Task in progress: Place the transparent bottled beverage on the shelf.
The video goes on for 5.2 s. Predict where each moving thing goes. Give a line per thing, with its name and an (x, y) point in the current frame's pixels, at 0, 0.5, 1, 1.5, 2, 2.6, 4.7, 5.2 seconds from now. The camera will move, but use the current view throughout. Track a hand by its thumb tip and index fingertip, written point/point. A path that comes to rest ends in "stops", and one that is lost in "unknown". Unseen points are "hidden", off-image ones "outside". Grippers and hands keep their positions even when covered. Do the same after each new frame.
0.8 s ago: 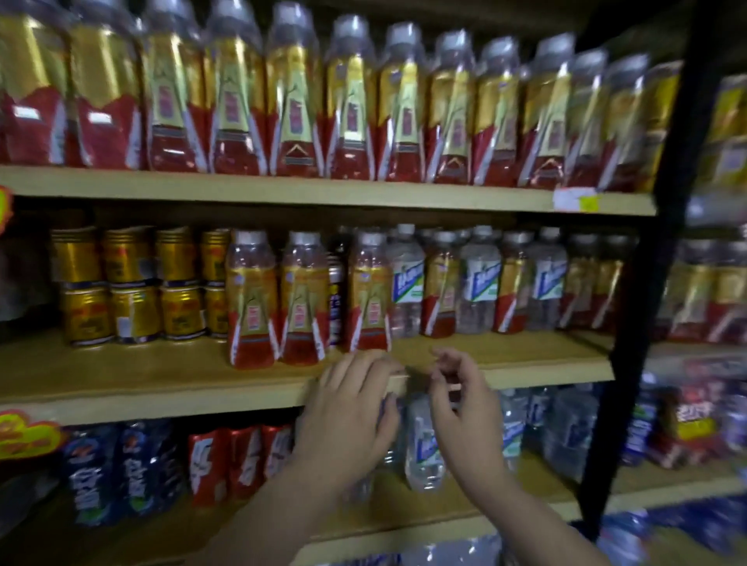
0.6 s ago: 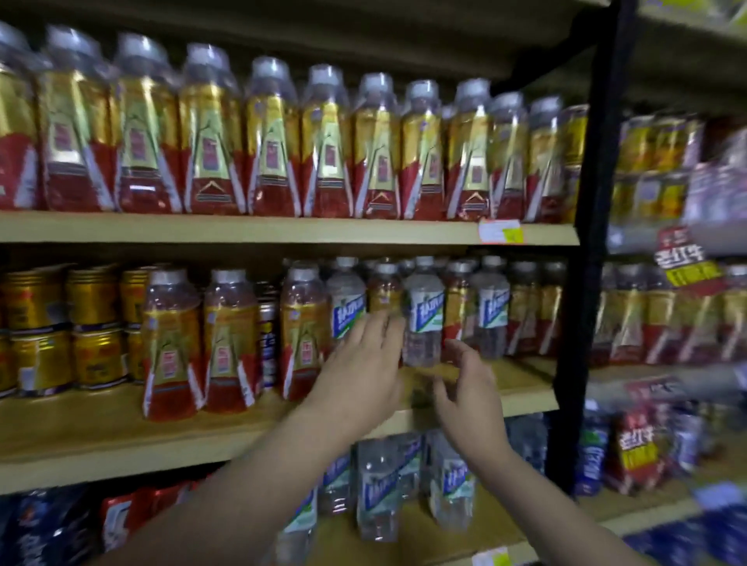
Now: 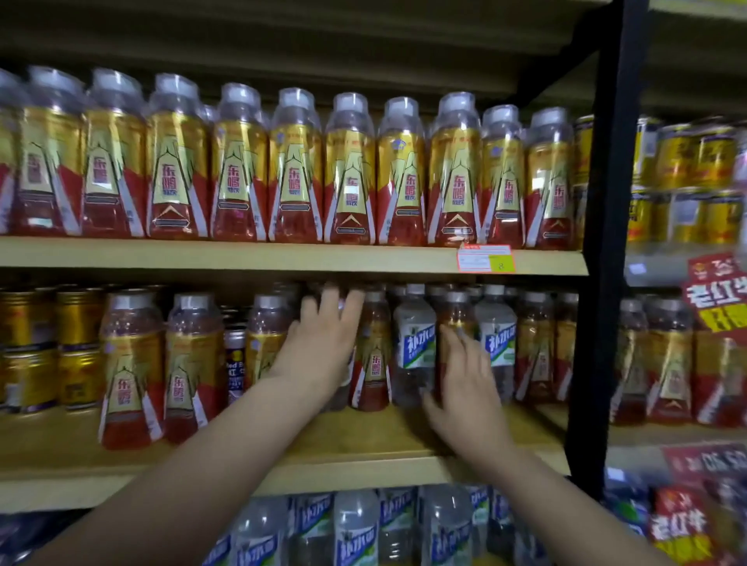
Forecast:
clear bottle with blue-green label: (342, 368) (347, 384) (347, 401) outside (306, 552) stops
clear bottle with blue-green label: (414, 345) (415, 351) (435, 395) outside (402, 545) (401, 543) (407, 534) (407, 534)
left hand: (336, 360)/(355, 287) (344, 409)/(379, 342) (381, 430)/(337, 339) outside/(363, 525) outside/(299, 494) (323, 544)/(288, 496) unknown
right hand: (420, 389)/(446, 328) (423, 363)/(397, 288) (436, 404)/(453, 327) outside/(403, 519) (394, 541)/(403, 483) (402, 526)/(404, 467) unknown

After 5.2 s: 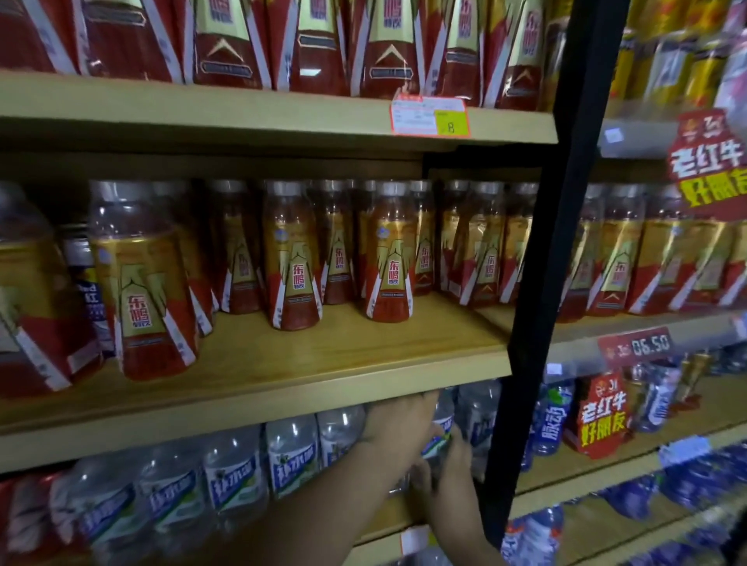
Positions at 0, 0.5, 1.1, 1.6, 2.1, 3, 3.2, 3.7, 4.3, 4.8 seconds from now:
gold and red energy drink bottle: (29, 298) (29, 298) (29, 298) (29, 298) (29, 298) (29, 298) (29, 298) outside (174, 305) (451, 280)
gold and red energy drink bottle: (140, 284) (140, 284) (140, 284) (144, 293) (227, 291) (251, 264) (243, 262) (230, 259) stops
gold and red energy drink bottle: (140, 284) (140, 284) (140, 284) (140, 280) (301, 282) (343, 254) stops

